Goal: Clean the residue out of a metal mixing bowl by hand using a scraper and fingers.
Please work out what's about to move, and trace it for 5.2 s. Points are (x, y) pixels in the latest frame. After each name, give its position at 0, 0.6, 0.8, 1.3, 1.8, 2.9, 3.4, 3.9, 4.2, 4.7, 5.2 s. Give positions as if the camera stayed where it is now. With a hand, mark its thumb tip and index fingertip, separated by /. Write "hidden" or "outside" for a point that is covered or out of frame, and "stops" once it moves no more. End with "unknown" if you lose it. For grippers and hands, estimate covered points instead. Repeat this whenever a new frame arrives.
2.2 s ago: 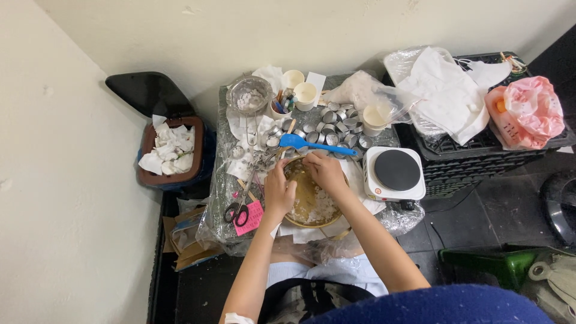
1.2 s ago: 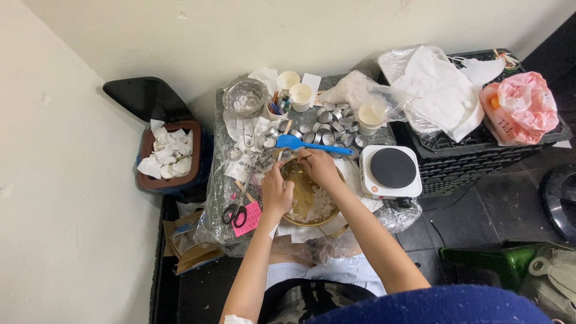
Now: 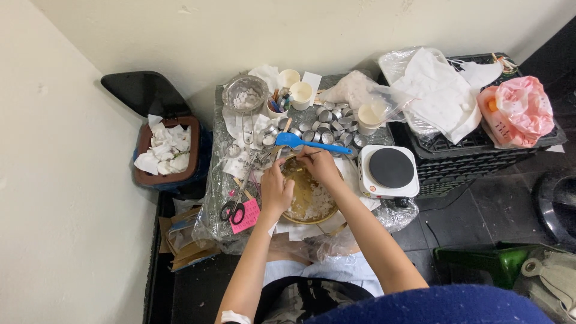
thin metal scraper: (311, 154) (306, 157) (310, 153) (315, 157) (306, 152) (317, 156) (310, 160) (317, 165) (313, 164) (304, 162) (298, 162)
left hand: (289, 179)/(283, 160) (289, 180)/(282, 162) (289, 180)/(281, 161) (289, 181)/(282, 160) (288, 182)/(283, 162) (288, 180)/(283, 162) (285, 178)/(281, 161) (273, 176)/(274, 163) (276, 176)/(275, 162) (280, 184)/(276, 176) (283, 185)/(279, 174)
right hand: (300, 159)/(301, 156) (298, 162)/(298, 160) (299, 159)/(301, 157) (300, 160)/(303, 159) (297, 162)/(298, 159) (300, 161)/(304, 159) (299, 166)/(300, 161) (298, 165)/(300, 161) (295, 170)/(297, 167) (290, 168)/(291, 166) (286, 172)/(288, 168)

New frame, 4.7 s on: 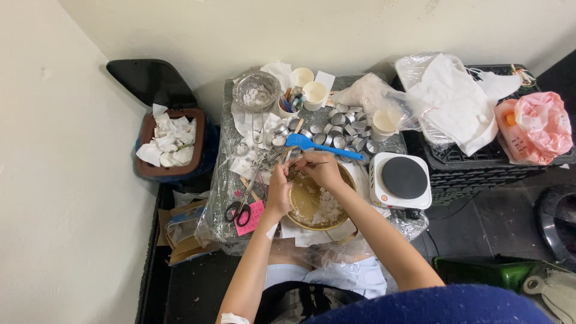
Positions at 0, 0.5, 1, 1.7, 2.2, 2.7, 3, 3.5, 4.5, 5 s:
thin metal scraper: (315, 163) (309, 163) (324, 162) (319, 161) (311, 163) (318, 161) (319, 160) (314, 164) (309, 172) (309, 179)
left hand: (290, 183)/(285, 175) (292, 185)/(289, 173) (292, 181)/(292, 168) (295, 181)/(292, 169) (296, 182)/(296, 163) (295, 182)/(295, 162) (295, 181)/(292, 171) stops
right hand: (300, 168)/(302, 166) (295, 172)/(298, 168) (306, 167)/(310, 163) (310, 165)/(307, 162) (304, 168)/(303, 165) (305, 166)/(306, 162) (304, 168)/(304, 165) (303, 169)/(302, 166) (301, 179)/(300, 176) (305, 195)/(306, 186)

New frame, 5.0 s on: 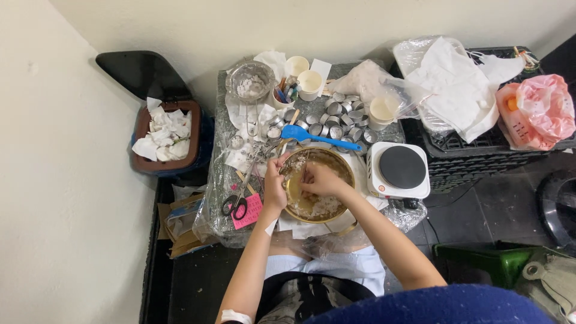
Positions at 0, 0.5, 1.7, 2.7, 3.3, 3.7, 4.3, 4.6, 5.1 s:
thin metal scraper: (305, 171) (322, 161) (313, 149) (314, 154) (322, 148) (326, 153) (326, 154) (313, 154) (309, 154)
left hand: (281, 176)/(283, 166) (298, 189)/(287, 169) (297, 180)/(286, 149) (297, 175)/(288, 151) stops
right hand: (302, 187)/(303, 179) (320, 163)/(320, 161) (309, 152)/(311, 148) (313, 155)/(310, 151) (311, 152)/(313, 148) (311, 152)/(312, 148) (311, 153)/(312, 149) (307, 153)/(308, 151) (307, 157)/(306, 152)

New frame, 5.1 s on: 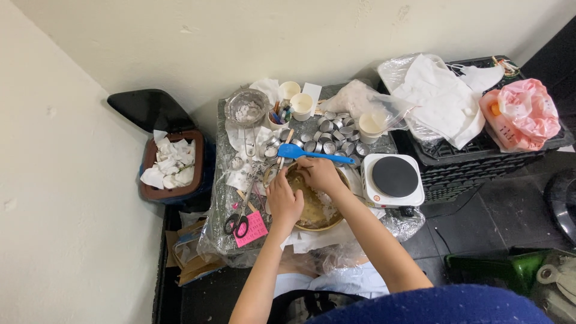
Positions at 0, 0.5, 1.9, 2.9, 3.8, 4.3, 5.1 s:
thin metal scraper: (304, 169) (333, 170) (328, 187) hidden hidden hidden hidden
left hand: (296, 190)/(284, 168) (300, 195)/(298, 187) (294, 205)/(278, 193) (320, 229)/(294, 169) (321, 224)/(285, 170) (324, 221)/(288, 164) (315, 213)/(275, 165)
right hand: (303, 172)/(301, 168) (317, 182)/(323, 176) (333, 189)/(339, 187) (324, 175)/(327, 175) (317, 174)/(320, 172) (314, 171)/(317, 171) (311, 174)/(315, 173)

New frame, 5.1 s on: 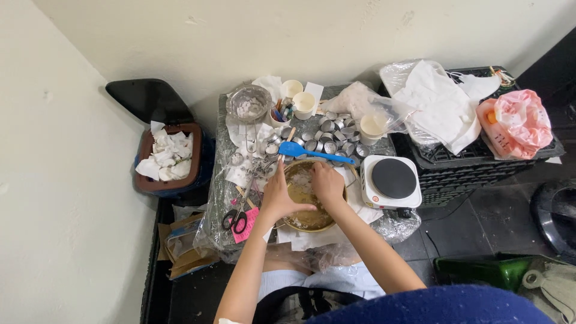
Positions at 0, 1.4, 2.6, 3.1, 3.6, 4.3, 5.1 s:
left hand: (314, 210)/(277, 159) (308, 210)/(284, 158) (254, 168)/(280, 158) (259, 169)/(282, 158) stops
right hand: (311, 171)/(316, 170) (294, 175)/(294, 172) (292, 176)/(292, 172) (286, 184)/(287, 180) (289, 182)/(292, 179) (283, 192)/(283, 187) (282, 192)/(280, 186)

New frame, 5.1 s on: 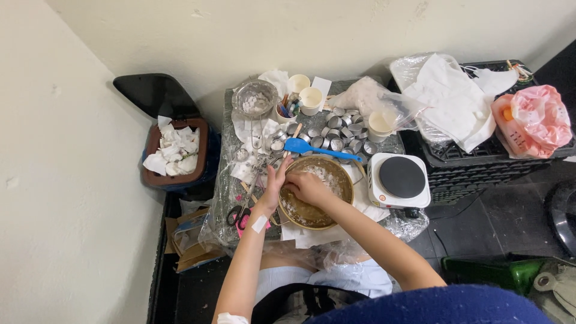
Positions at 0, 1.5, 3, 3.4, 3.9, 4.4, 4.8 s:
right hand: (287, 189)/(286, 183) (294, 178)/(294, 173) (311, 169)/(310, 166) (306, 169)/(305, 167) stops

